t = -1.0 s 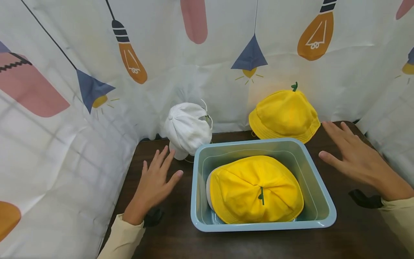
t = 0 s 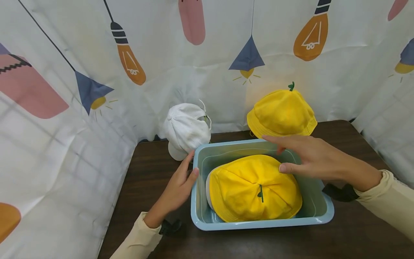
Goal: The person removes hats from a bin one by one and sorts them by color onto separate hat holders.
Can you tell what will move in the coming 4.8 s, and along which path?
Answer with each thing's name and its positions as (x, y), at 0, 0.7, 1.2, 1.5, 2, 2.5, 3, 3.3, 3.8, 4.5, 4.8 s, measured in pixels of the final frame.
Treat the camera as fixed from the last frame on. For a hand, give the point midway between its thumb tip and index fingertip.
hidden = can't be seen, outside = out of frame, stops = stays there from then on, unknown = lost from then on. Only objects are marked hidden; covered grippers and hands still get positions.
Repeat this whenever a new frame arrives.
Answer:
yellow bucket hat with green sprout: (256, 189) (256, 189) (255, 189) (256, 189) (257, 189) (257, 187) (258, 184) (260, 182) (262, 180) (261, 170) (265, 161)
right hand: (266, 154) (251, 182) (253, 185) (253, 184) (249, 182) (252, 172) (257, 164) (261, 158) (261, 151) (266, 137) (272, 126)

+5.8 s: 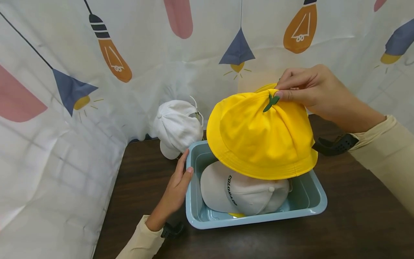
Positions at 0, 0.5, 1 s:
yellow bucket hat with green sprout: (262, 135) (265, 127) (271, 116)
right hand: (271, 94) (274, 87) (283, 76)

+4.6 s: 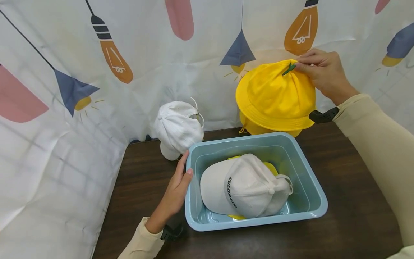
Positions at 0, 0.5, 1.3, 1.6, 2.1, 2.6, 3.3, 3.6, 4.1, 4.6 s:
yellow bucket hat with green sprout: (276, 95) (273, 100) (273, 106) (274, 107) stops
right hand: (291, 61) (288, 69) (283, 79) (284, 81) (284, 84) (282, 87) (296, 85) (299, 89) (297, 91) (293, 91)

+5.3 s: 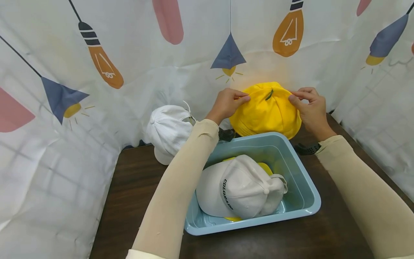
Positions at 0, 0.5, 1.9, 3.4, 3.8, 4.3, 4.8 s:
left hand: (245, 97) (243, 96) (244, 104) (205, 111) (187, 136) (176, 160) (178, 167)
right hand: (286, 94) (283, 91) (279, 99) (272, 98) (251, 140) (255, 181) (257, 192)

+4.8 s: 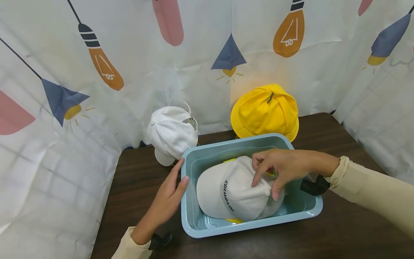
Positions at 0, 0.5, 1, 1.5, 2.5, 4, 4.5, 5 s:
white baseball cap with black lettering: (241, 189) (241, 189) (243, 190) (244, 188) (243, 167) (193, 114) (173, 117) (164, 121)
right hand: (259, 195) (257, 195) (249, 181) (242, 164) (255, 135) (198, 84) (166, 83) (146, 92)

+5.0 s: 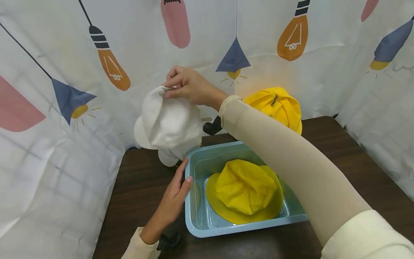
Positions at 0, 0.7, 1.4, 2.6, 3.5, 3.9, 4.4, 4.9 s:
white baseball cap with black lettering: (169, 122) (166, 130) (169, 133) (172, 134) (173, 132) stops
left hand: (182, 169) (182, 169) (181, 169) (181, 169) (141, 134) (142, 121) (143, 117) (143, 114)
right hand: (153, 92) (145, 105) (148, 111) (148, 116) (168, 117) (176, 121) (177, 126) (179, 119)

